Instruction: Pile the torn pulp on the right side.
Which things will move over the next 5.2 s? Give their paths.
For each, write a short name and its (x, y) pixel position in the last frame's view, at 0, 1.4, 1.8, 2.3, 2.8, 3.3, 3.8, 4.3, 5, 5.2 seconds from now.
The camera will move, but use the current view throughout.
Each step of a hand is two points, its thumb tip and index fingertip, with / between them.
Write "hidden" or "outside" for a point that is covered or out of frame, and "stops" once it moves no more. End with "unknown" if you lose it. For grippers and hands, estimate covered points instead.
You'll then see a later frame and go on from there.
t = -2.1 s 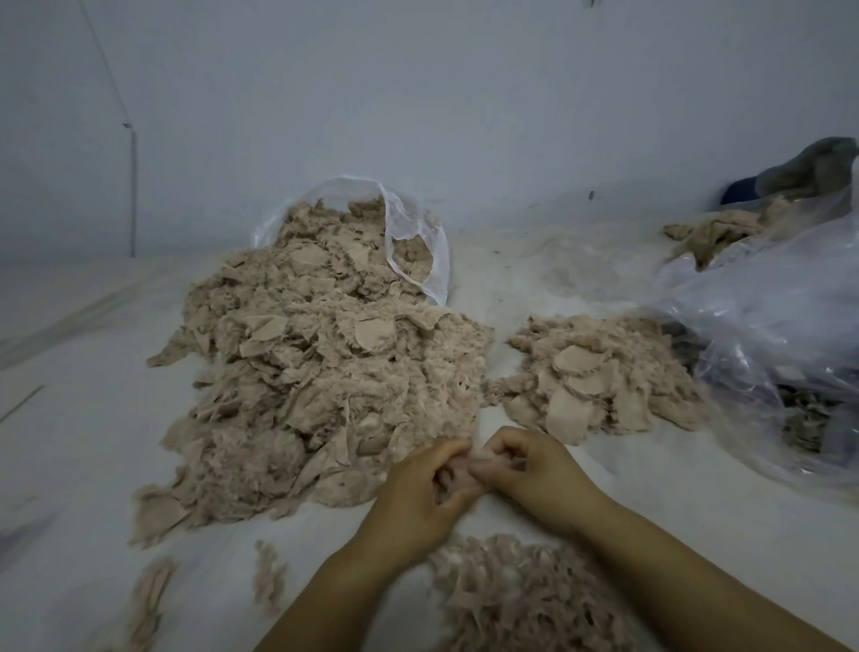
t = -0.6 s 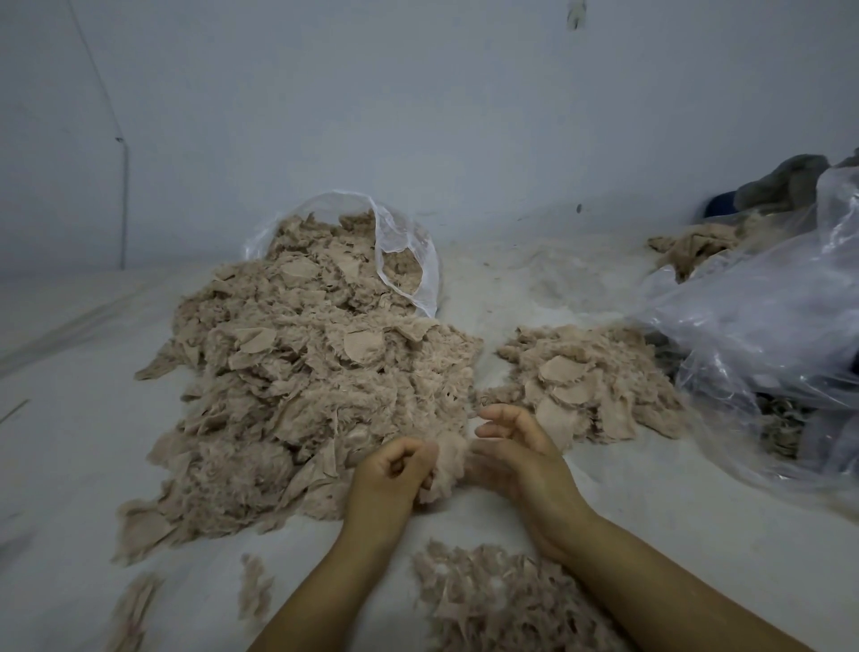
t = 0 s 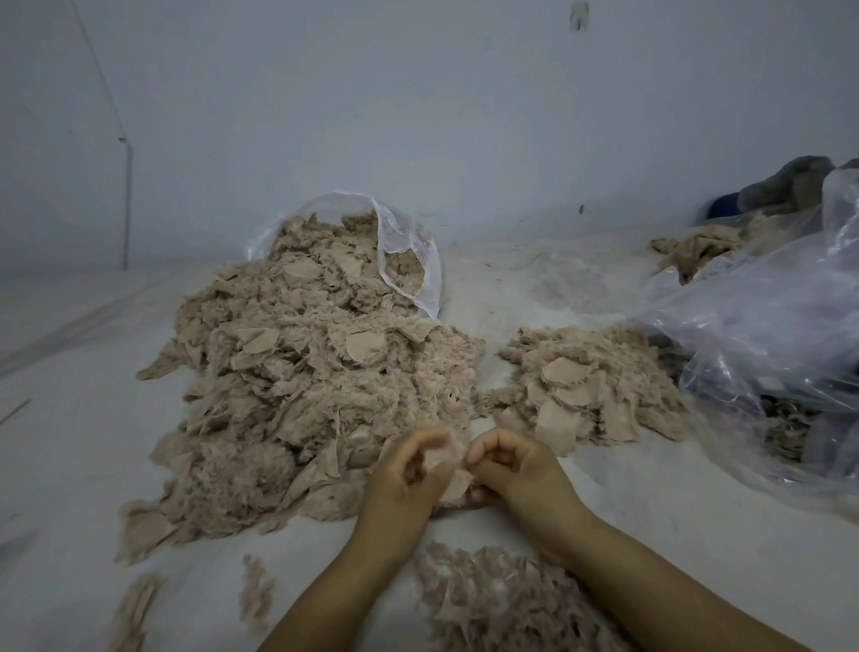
oval tan pulp flake: (452, 477) (559, 426) stops
ragged tan pulp clump: hidden (444, 462) (459, 478) (459, 466) (461, 477) (474, 469) (480, 455) (456, 443) (462, 471) (467, 446)
left hand: (451, 459)/(457, 439) (377, 474)/(410, 425) (438, 467)/(462, 442) (418, 464)/(433, 469) (406, 461)/(413, 474) (488, 453)/(445, 397) (463, 436)/(470, 430) (431, 409)/(445, 416) (468, 434)/(468, 414) (467, 442)/(465, 429)
right hand: (466, 461)/(466, 461) (452, 439)/(487, 468) (452, 473)/(466, 491) (445, 483)/(462, 429) (484, 432)/(471, 444) (485, 431)/(461, 429) (483, 418)/(474, 412) (488, 431)/(478, 456) (461, 445)/(475, 446) (468, 439)/(490, 440)

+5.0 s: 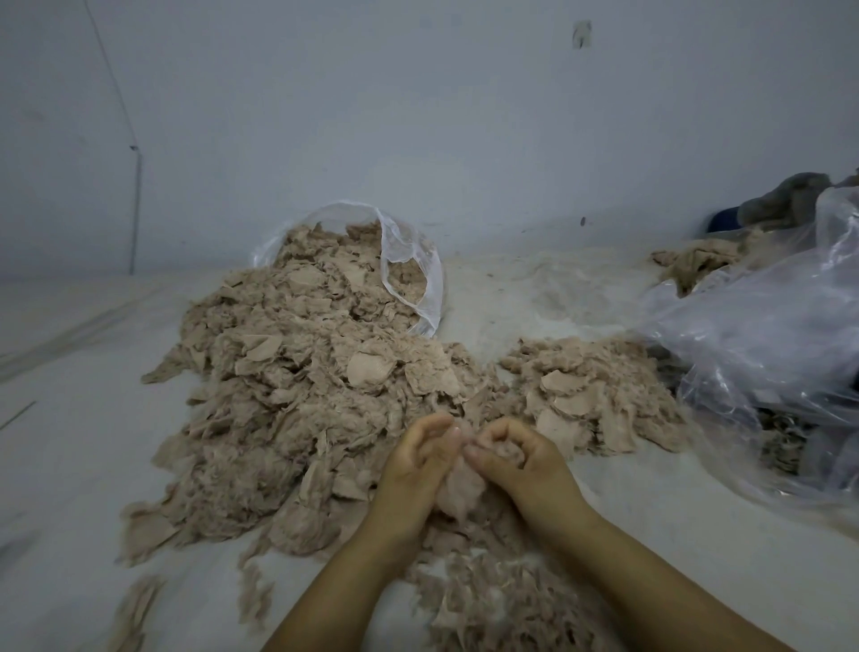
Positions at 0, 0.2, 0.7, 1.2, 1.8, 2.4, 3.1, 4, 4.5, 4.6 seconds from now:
ragged tan pulp clump: (460, 477) (465, 453) (525, 397) (571, 401) stops
crumpled tan pulp piece: hidden hidden hidden (462, 467) (463, 477) (474, 490) (464, 480) (507, 448) (528, 440) (527, 439)
left hand: (467, 441)/(467, 421) (465, 449)/(464, 436) (517, 508)/(488, 439) (434, 456)/(449, 461) (481, 487)/(474, 456) (479, 465)/(473, 469) (455, 447)/(468, 457) (412, 432)/(418, 460) (489, 468)/(481, 521) (465, 443)/(480, 489)
right hand: (460, 452)/(474, 454) (467, 446)/(488, 447) (523, 399)/(521, 398) (482, 449)/(495, 430) (465, 468)/(467, 472) (466, 460)/(471, 456) (475, 442)/(476, 456) (518, 423)/(553, 447) (532, 433)/(540, 425) (533, 427)/(539, 436)

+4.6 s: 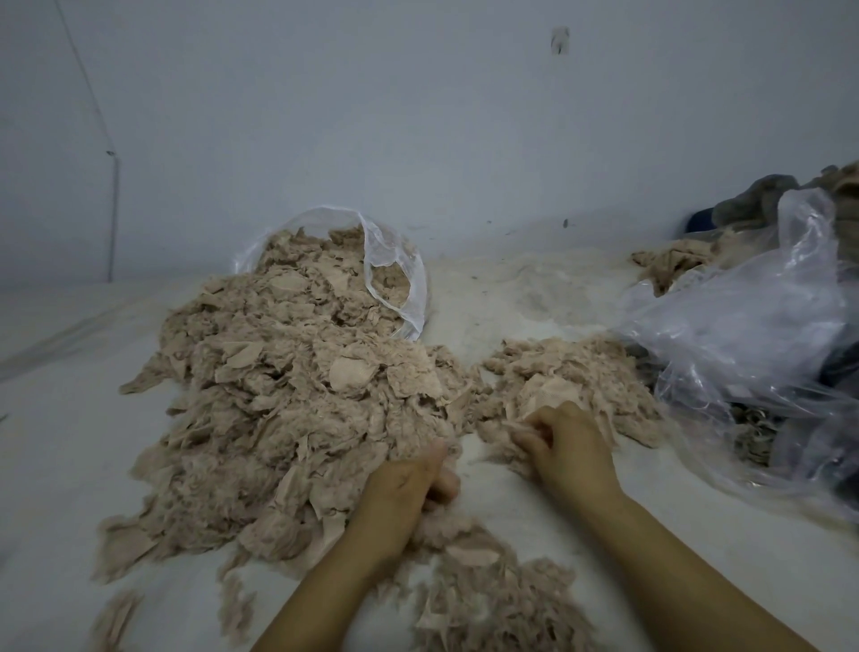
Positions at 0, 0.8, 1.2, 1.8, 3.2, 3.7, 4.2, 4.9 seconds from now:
small heap of tan pulp pieces: (570, 389) (570, 389) (572, 386) (567, 362) (561, 371) stops
crumpled tan pulp piece: (509, 438) (540, 417) hidden hidden hidden hidden hidden hidden
wide tan pulp piece: hidden hidden hidden hidden (446, 477) (457, 474) (456, 478) (458, 490)
left hand: (446, 444)/(462, 489) (447, 456)/(455, 452) (479, 425)/(499, 382) (450, 451)/(472, 436) (437, 442)/(455, 434) (457, 482)/(464, 474) (402, 423)/(399, 462) (433, 437)/(434, 464)
right hand: (515, 426)/(521, 435) (550, 395)/(548, 400) (510, 425)/(514, 403) (507, 379)/(501, 355) (445, 486)/(459, 480) (471, 456)/(489, 475) (481, 449)/(488, 466) (466, 461)/(475, 479)

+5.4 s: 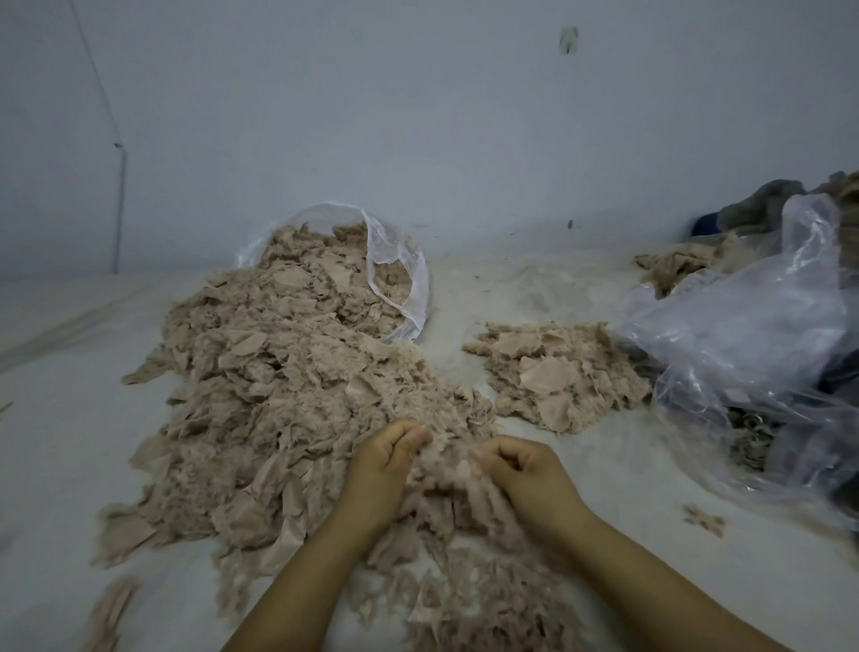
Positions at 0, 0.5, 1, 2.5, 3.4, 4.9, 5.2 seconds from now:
wide tan pulp piece: (454, 476) (468, 466) (491, 467) hidden hidden hidden hidden
left hand: (420, 427)/(433, 449) (462, 475)/(470, 483) (487, 488)/(489, 485) (442, 462)/(455, 471) (467, 467)/(468, 462) (454, 465)/(433, 496) (460, 455)/(455, 491)
right hand: (467, 449)/(484, 483) (446, 470)/(467, 477) (477, 443)/(489, 437) (529, 430)/(541, 417) (494, 439)/(498, 453) (465, 451)/(470, 446) (474, 453)/(473, 445)

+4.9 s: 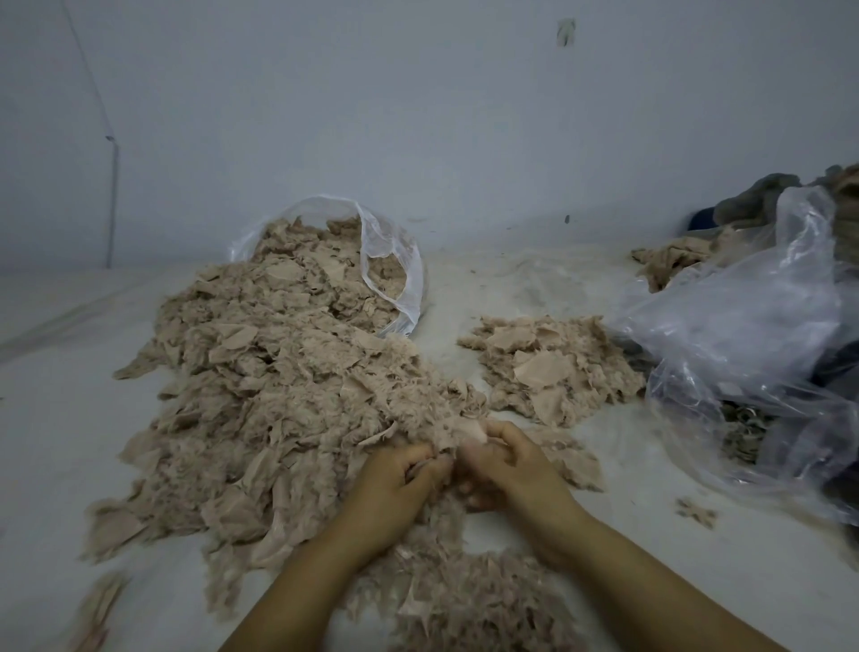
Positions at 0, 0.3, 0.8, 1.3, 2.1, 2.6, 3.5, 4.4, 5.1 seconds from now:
small tan pulp scrap: (463, 434) (456, 445) (461, 486) hidden hidden hidden hidden hidden hidden
thin tan pulp scrap: hidden hidden hidden hidden (446, 455) (448, 452) (475, 464) hidden hidden
left hand: (446, 457)/(424, 488) (452, 448)/(446, 483) (453, 455)/(446, 484) (443, 451)/(451, 455) (473, 473)/(452, 431) (468, 455)/(462, 458) (466, 453)/(469, 458) (432, 444)/(447, 417) (448, 446)/(440, 490)
right hand: (456, 444)/(462, 439) (466, 445)/(466, 438) (449, 458)/(468, 471) (517, 430)/(515, 415) (460, 461)/(460, 453) (446, 480)/(456, 473) (475, 431)/(449, 460) (413, 523)/(430, 510) (450, 470)/(473, 471)

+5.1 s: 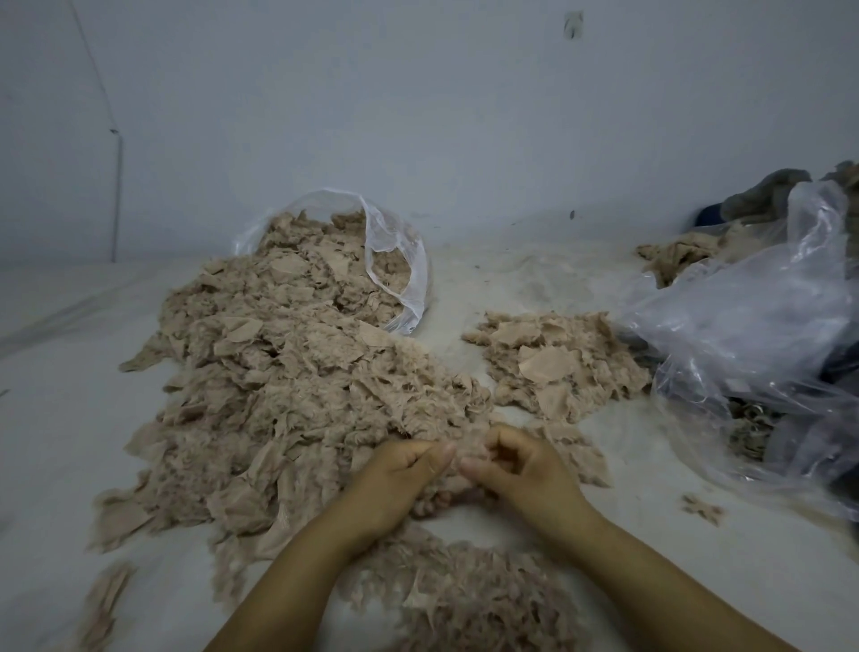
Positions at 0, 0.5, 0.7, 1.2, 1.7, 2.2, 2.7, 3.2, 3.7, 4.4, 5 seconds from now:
flat tan pulp sheet: (464, 454) (481, 465) (472, 472) (456, 478) (444, 465) (456, 449) (438, 446) (438, 439) (428, 441) (431, 459) (426, 450)
left hand: (453, 441)/(445, 484) (491, 489)/(485, 443) (462, 453)/(471, 451) (465, 453)/(476, 472) (446, 430)/(449, 452) (460, 430)/(469, 442) (453, 440)/(445, 436) (450, 429)/(442, 424) (442, 445)/(436, 430) (474, 467)/(470, 457) (449, 431)/(451, 444)
right hand: (455, 464)/(478, 466) (472, 436)/(475, 441) (481, 432)/(480, 453) (481, 433)/(483, 442) (453, 480)/(467, 490) (437, 497)/(436, 486) (437, 499)/(457, 505) (433, 494)/(447, 512) (493, 428)/(497, 455) (462, 463)/(465, 474) (456, 495)/(461, 526)

